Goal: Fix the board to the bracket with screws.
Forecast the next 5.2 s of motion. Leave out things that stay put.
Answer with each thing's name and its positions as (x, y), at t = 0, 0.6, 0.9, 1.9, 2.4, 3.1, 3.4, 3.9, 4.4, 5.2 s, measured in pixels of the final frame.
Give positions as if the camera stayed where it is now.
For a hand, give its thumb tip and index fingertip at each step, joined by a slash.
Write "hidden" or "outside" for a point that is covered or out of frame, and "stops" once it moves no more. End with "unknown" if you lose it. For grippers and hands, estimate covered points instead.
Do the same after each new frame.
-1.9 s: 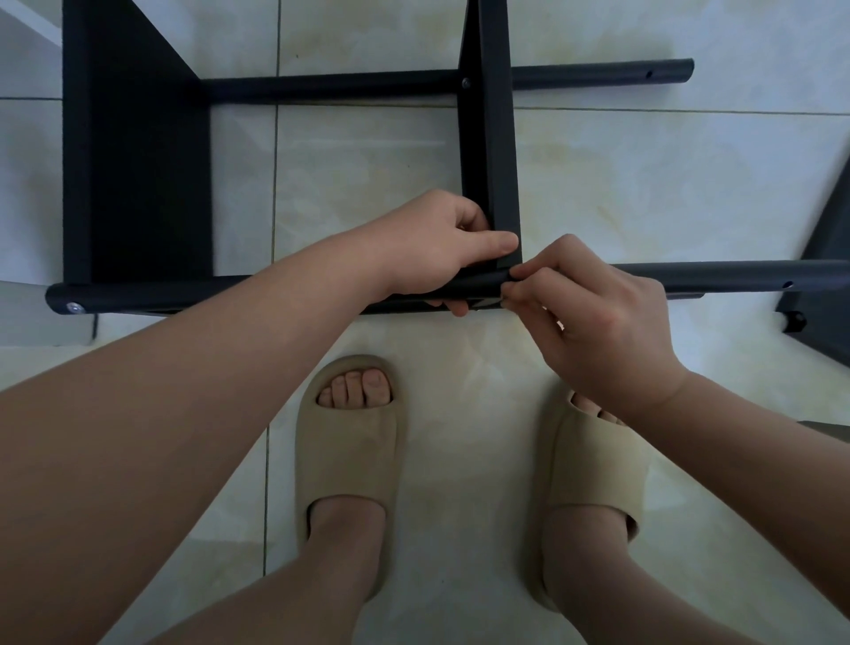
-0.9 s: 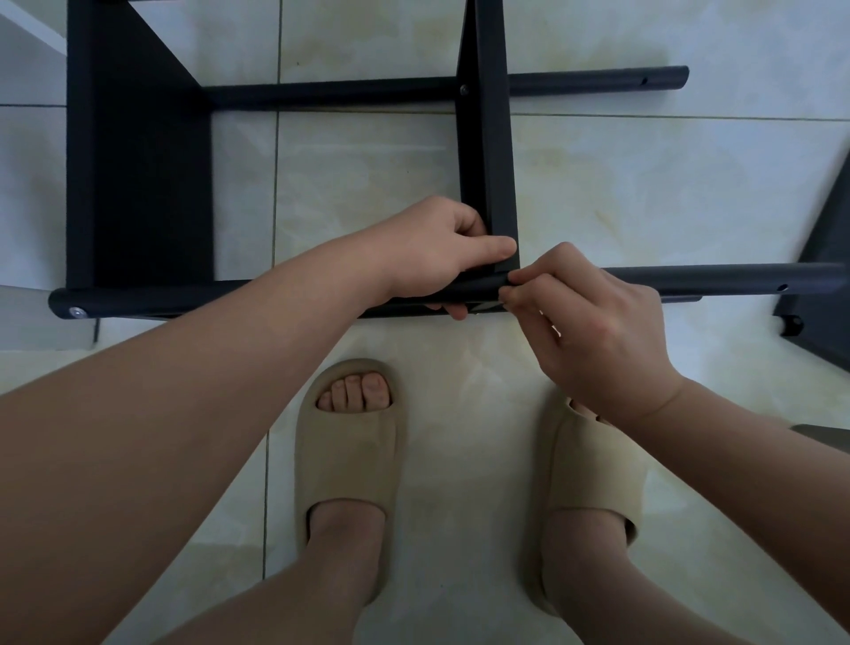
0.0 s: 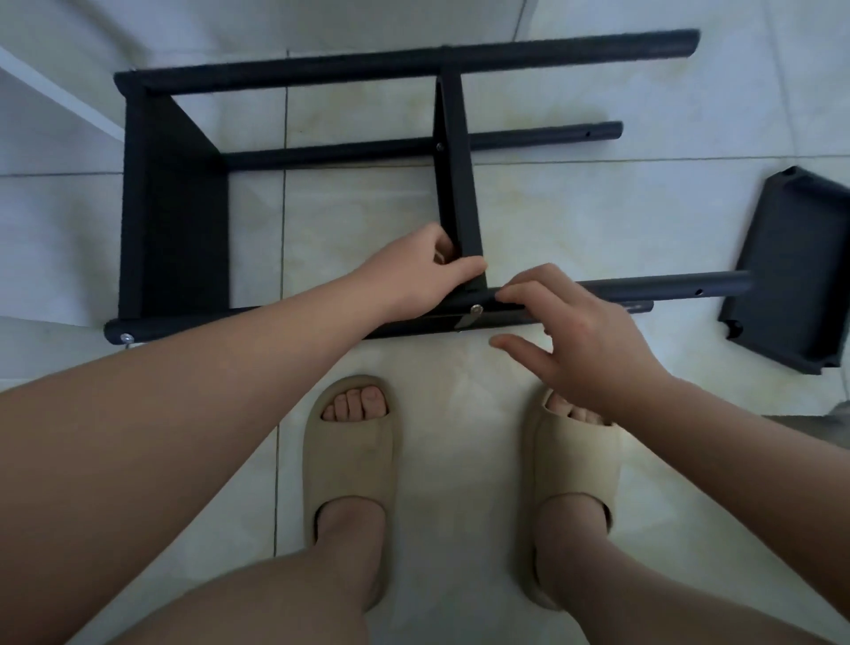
black metal shelf rack: (456, 186) (577, 293) (577, 293) (577, 293) (577, 293) (577, 293) (577, 293) (577, 293) (577, 293) (471, 233)
left hand: (486, 259)/(455, 259) outside outside (820, 472)/(810, 455) (821, 475)/(807, 454) (829, 478)/(811, 457) (822, 393)/(796, 412) (844, 155)/(831, 264) (460, 194)/(444, 231) (489, 291)/(463, 335)
right hand: (498, 333)/(507, 298) outside outside (820, 509)/(815, 490) (846, 527)/(844, 513) (840, 511)/(835, 502) outside outside (519, 290)/(514, 258) (469, 376)/(494, 335)

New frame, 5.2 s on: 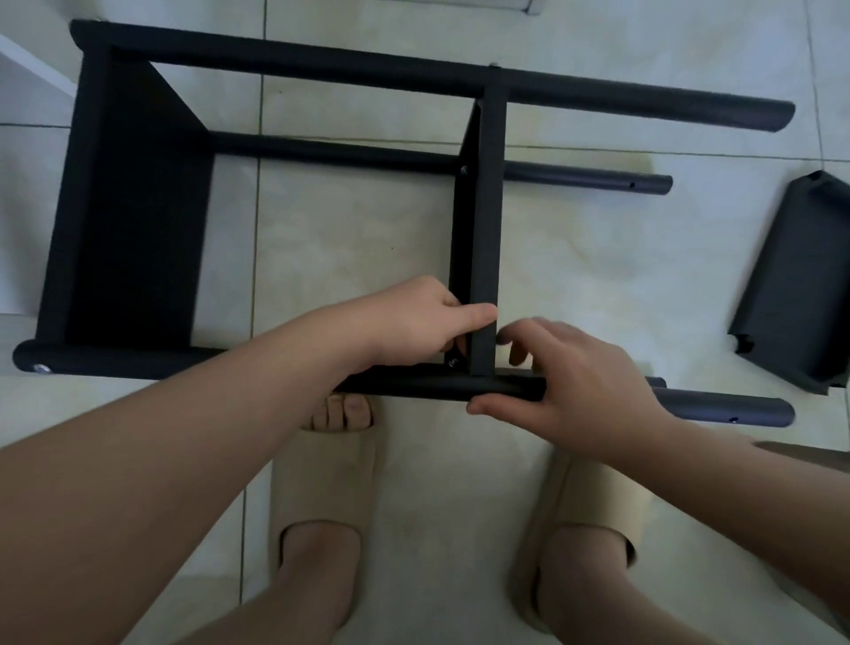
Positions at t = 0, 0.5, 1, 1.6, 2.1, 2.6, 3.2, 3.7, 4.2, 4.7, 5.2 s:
left hand: (496, 302)/(461, 349) (410, 335)/(467, 325) (448, 321)/(454, 327) (459, 362)/(469, 356) (460, 362)/(465, 363) (460, 360)/(467, 358) (458, 360)/(464, 360) (457, 357)/(466, 359) (455, 360)/(465, 361) (458, 362)/(468, 363) (464, 360)/(469, 361)
right hand: (470, 405)/(497, 351) (461, 389)/(482, 264) stops

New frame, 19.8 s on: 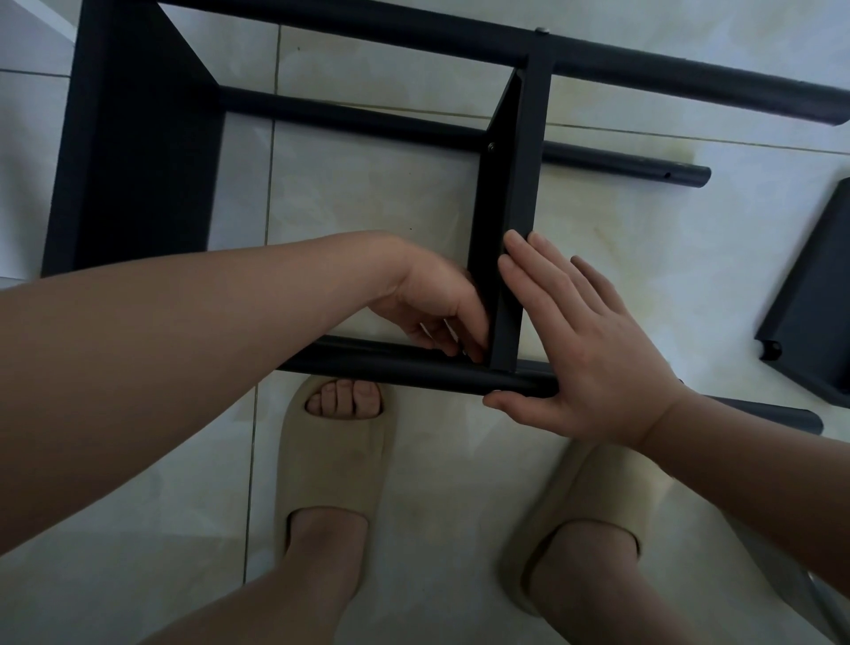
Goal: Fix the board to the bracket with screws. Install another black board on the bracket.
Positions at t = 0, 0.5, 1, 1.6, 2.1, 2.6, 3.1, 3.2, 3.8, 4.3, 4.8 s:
black metal shelf rack: (507, 209) (507, 208) (507, 209) (507, 208) (508, 213) (522, 215) (525, 192) (541, 167) hidden hidden hidden
silver screw: hidden hidden hidden hidden hidden (493, 395) (498, 388) (529, 384) hidden hidden hidden
left hand: (481, 354)/(489, 355) (478, 358)/(487, 354) (480, 359)/(488, 356) (479, 355)/(486, 360) (463, 323)/(475, 320) (602, 110)/(647, 30) (608, 41)/(651, 12) outside unknown
right hand: (482, 384)/(509, 257) (483, 384)/(510, 255) (482, 385)/(510, 256) (482, 385)/(509, 256) (485, 393)/(505, 260) (596, 401)/(580, 343) (624, 389)/(608, 372) (661, 369)/(639, 352) unknown

